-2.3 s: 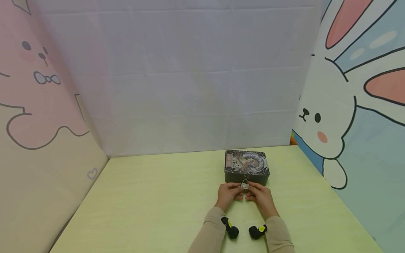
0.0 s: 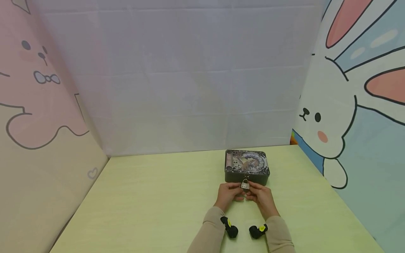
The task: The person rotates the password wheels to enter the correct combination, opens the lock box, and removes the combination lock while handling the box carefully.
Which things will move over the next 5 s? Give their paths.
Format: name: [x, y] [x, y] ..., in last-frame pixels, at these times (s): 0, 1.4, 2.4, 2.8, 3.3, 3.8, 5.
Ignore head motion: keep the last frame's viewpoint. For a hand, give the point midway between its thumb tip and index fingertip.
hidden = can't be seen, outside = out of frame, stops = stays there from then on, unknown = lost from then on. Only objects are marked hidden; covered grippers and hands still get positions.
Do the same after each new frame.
small silver combination padlock: [245, 186] [246, 186] [246, 185] [246, 186] [245, 187] [244, 190] [238, 198]
left hand: [242, 186] [242, 187] [242, 185] [242, 186] [241, 188] [240, 191] [233, 198]
right hand: [248, 184] [249, 186] [250, 186] [250, 187] [249, 188] [247, 190] [241, 197]

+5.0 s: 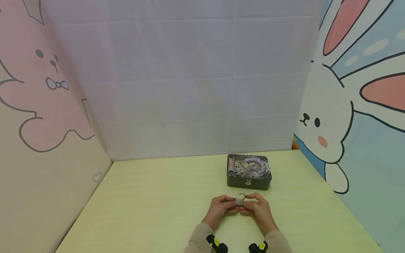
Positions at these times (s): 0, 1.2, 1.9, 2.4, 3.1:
small silver combination padlock: [240, 201] [231, 214] [227, 226] [224, 235] [221, 244]
left hand: [235, 201] [228, 216] [223, 227] [219, 236] [217, 246]
right hand: [243, 200] [235, 212] [230, 222] [227, 232] [224, 242]

